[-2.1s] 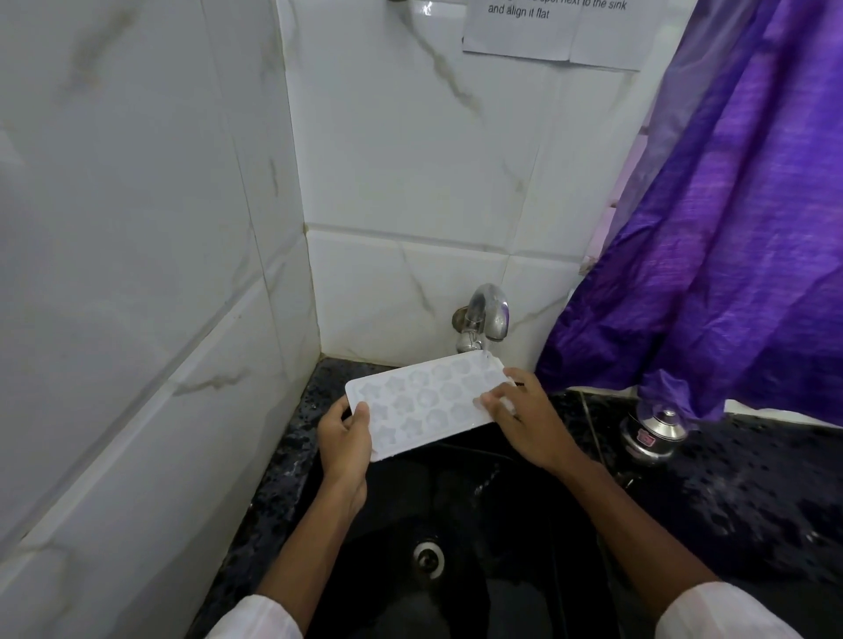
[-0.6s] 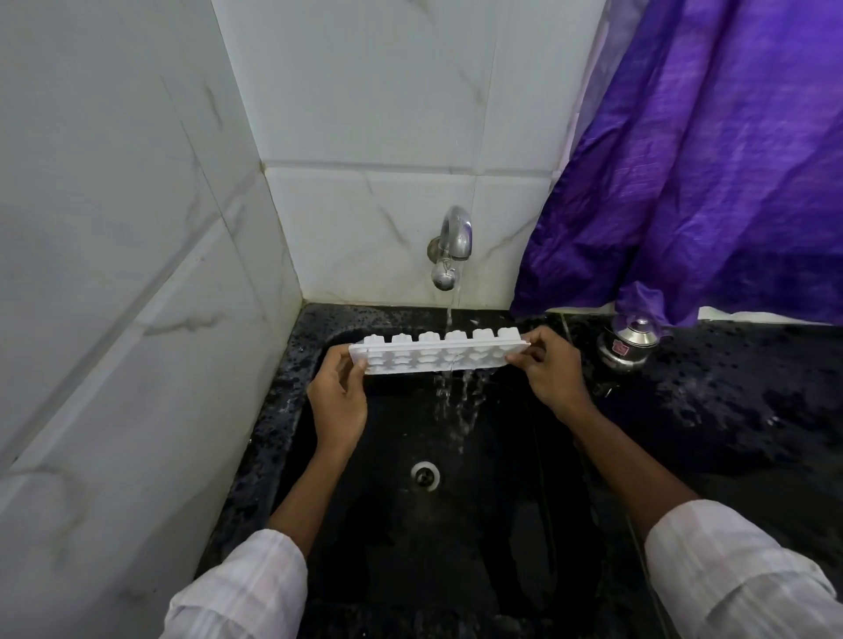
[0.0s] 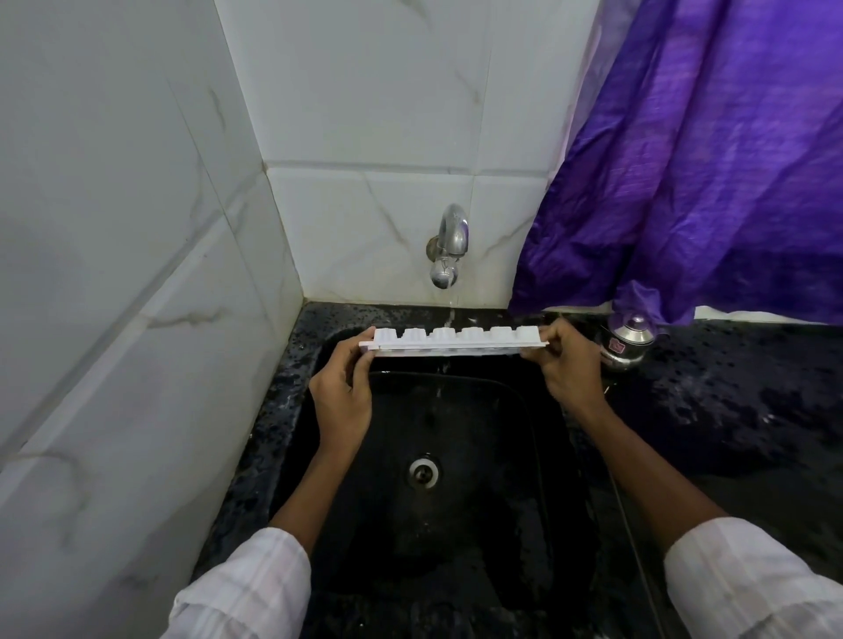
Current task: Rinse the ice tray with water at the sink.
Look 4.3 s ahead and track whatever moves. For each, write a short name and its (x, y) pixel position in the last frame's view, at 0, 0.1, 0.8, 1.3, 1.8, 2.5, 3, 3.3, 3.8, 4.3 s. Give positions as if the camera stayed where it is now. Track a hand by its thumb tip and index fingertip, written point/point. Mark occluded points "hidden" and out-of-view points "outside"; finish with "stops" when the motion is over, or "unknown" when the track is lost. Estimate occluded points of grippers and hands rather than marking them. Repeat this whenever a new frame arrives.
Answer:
white ice cube tray: (454, 341) (452, 337) (436, 352) (420, 344) (422, 337) (426, 305) (425, 309) (423, 310) (418, 295) (418, 299)
left hand: (365, 349)/(369, 331) (359, 350)/(361, 329) (361, 346)/(364, 338) (354, 333)/(369, 331) (357, 330)/(366, 327) (358, 299)/(369, 300) (355, 304)/(363, 301) (355, 303)/(362, 299) (345, 296)/(353, 292) (346, 295)/(355, 291)
right hand: (524, 348)/(532, 342) (526, 344)/(535, 337) (502, 328)/(512, 316) (448, 328)/(441, 322) (450, 316)/(441, 311) (463, 300)/(456, 289) (461, 299)/(451, 304) (460, 302)/(448, 301) (465, 306)/(456, 296) (457, 312)/(446, 309)

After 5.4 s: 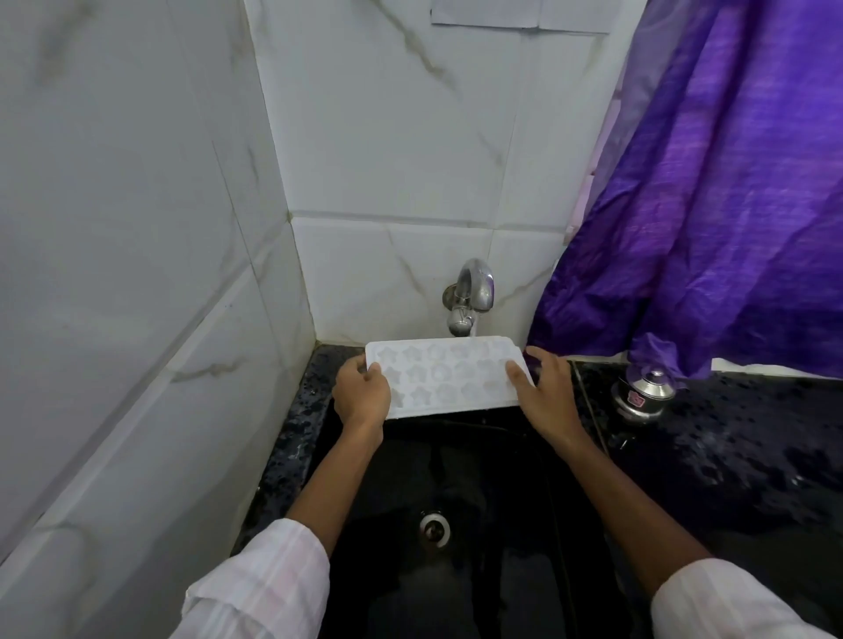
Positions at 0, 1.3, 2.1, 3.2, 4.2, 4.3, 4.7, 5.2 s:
white ice cube tray: (447, 377) (490, 400) (436, 440) (418, 398) (412, 405) (414, 404) (412, 402) (414, 387)
left hand: (368, 364)/(370, 358) (400, 409)/(404, 394) (402, 426)/(370, 423) (350, 403)/(357, 400) (339, 414)/(344, 406) (341, 414)/(344, 405) (340, 409)/(344, 403) (341, 397)/(349, 394)
right hand: (509, 363)/(521, 350) (563, 412)/(573, 409) (523, 396)/(539, 376) (480, 381)/(473, 363) (477, 378)/(466, 366) (477, 378)/(467, 366) (476, 376)/(467, 364) (479, 365)/(476, 350)

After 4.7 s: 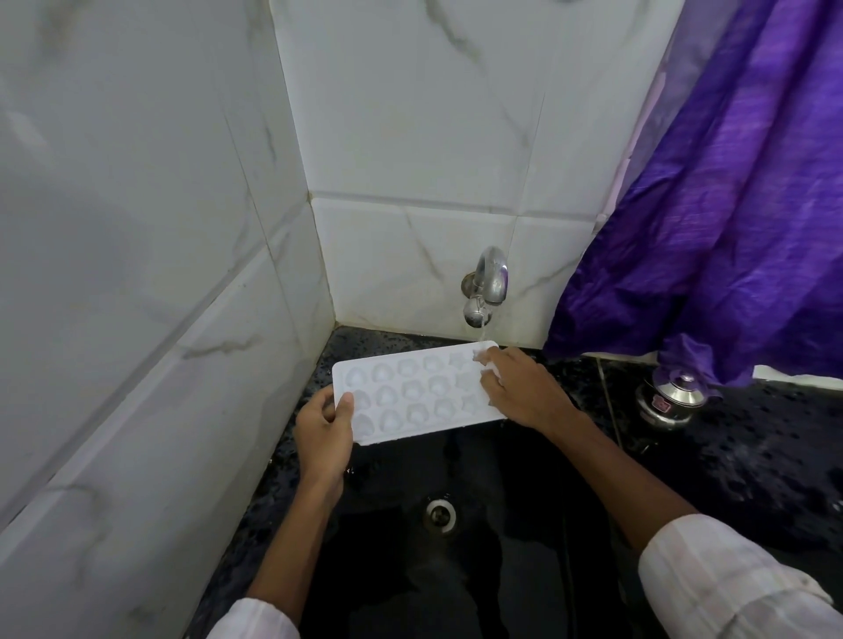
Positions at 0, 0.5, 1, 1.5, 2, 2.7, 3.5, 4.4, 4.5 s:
white ice cube tray: (419, 391) (421, 377) (413, 370) (419, 367) (422, 357) (413, 356) (423, 385) (455, 380) (454, 396)
left hand: (346, 394)/(351, 388) (348, 381)/(356, 379) (344, 372)/(349, 368) (348, 370)/(352, 362) (347, 364)/(353, 358) (342, 368)/(345, 363) (344, 392)/(346, 384) (363, 390)/(365, 379) (364, 396)/(367, 385)
right hand: (487, 370)/(479, 357) (490, 359)/(488, 343) (489, 361)/(475, 355) (493, 357)/(484, 351) (497, 349)/(496, 337) (478, 360)/(486, 357) (494, 366)/(501, 358) (537, 386)/(542, 384) (532, 404)/(537, 400)

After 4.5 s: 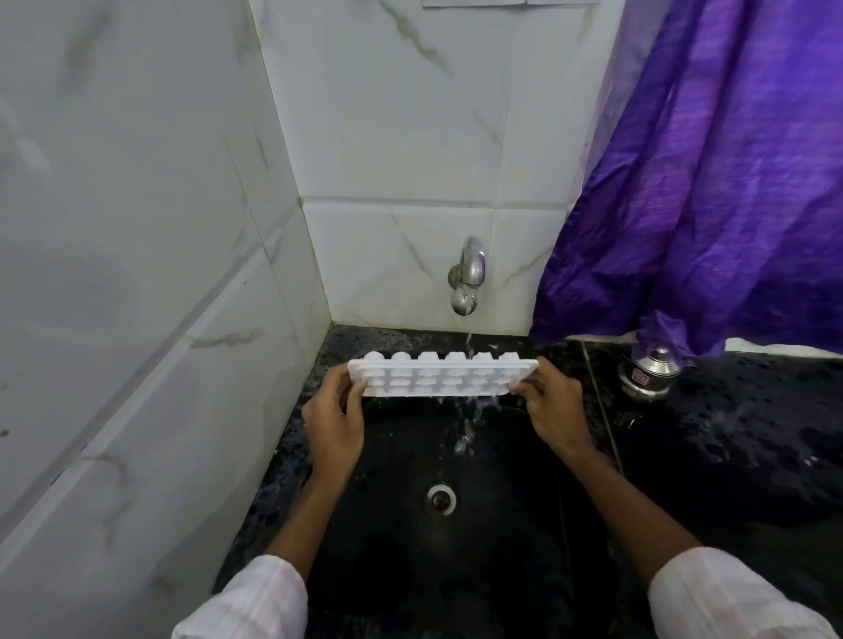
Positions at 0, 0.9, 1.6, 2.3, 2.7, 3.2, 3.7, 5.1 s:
white ice cube tray: (443, 374) (434, 373) (433, 376) (431, 360) (426, 340) (423, 338) (423, 333) (444, 334)
left hand: (359, 378)/(362, 368) (367, 371)/(379, 370) (367, 372)/(378, 367) (363, 357)/(373, 354) (355, 341)/(369, 340) (354, 344)/(369, 343) (354, 335)/(369, 334) (371, 340)/(387, 337)
right hand: (515, 378)/(519, 375) (489, 362)/(481, 347) (480, 364)/(469, 345) (482, 343)/(471, 330) (481, 326)/(471, 322) (475, 327)/(465, 327) (475, 330)/(473, 324) (483, 341)/(489, 345)

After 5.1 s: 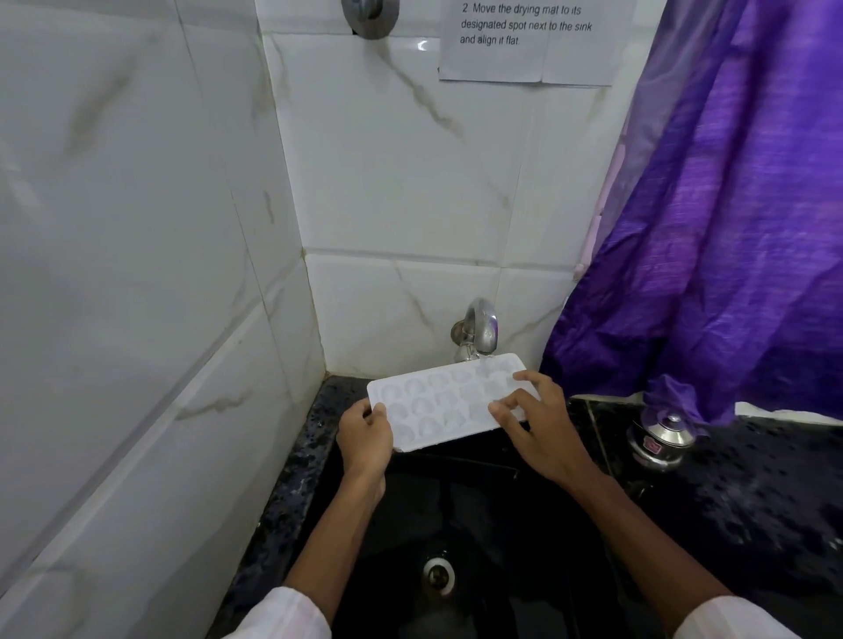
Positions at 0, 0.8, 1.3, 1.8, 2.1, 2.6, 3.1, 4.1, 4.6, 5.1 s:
white ice cube tray: (452, 401) (464, 424) (462, 422) (455, 419) (453, 407) (451, 401) (444, 390) (455, 422) (455, 444) (462, 451)
left hand: (373, 404)/(391, 402) (391, 419)/(400, 412) (389, 418)/(399, 411) (380, 415)/(390, 410) (379, 407)/(386, 399) (376, 400)/(383, 392) (370, 398)/(380, 390) (376, 421)/(383, 413) (375, 437)/(380, 424) (381, 449)/(384, 438)
right hand: (493, 409)/(499, 413) (483, 407)/(473, 396) (482, 404)/(471, 392) (472, 405)/(466, 394) (472, 402)/(471, 393) (468, 405)/(466, 396) (468, 413)/(472, 405) (528, 409)/(521, 408) (524, 447)/(526, 437) (531, 459)/(536, 453)

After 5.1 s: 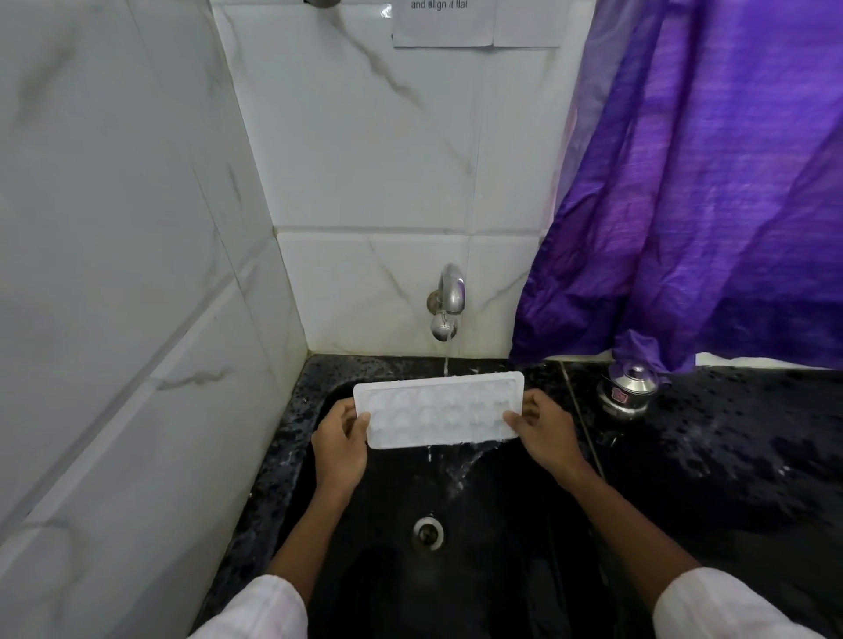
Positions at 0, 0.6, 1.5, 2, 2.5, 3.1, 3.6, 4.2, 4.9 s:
white ice cube tray: (440, 410) (449, 405) (437, 478) (428, 454) (470, 413) (470, 448) (471, 463) (531, 496) (701, 519)
left hand: (363, 413)/(365, 403) (369, 408)/(374, 397) (371, 467)/(366, 456) (361, 457)/(357, 447) (393, 412)/(393, 412) (388, 442)/(399, 431) (387, 473)/(396, 460) (443, 486)/(438, 469) (611, 515)/(604, 480)
right hand: (505, 413)/(510, 406) (515, 411)/(529, 416) (446, 326)/(440, 324) (476, 345)/(467, 363) (530, 411)/(536, 405) (535, 460)/(539, 465) (540, 465)/(547, 473) (606, 484)/(614, 481) (805, 535)/(794, 522)

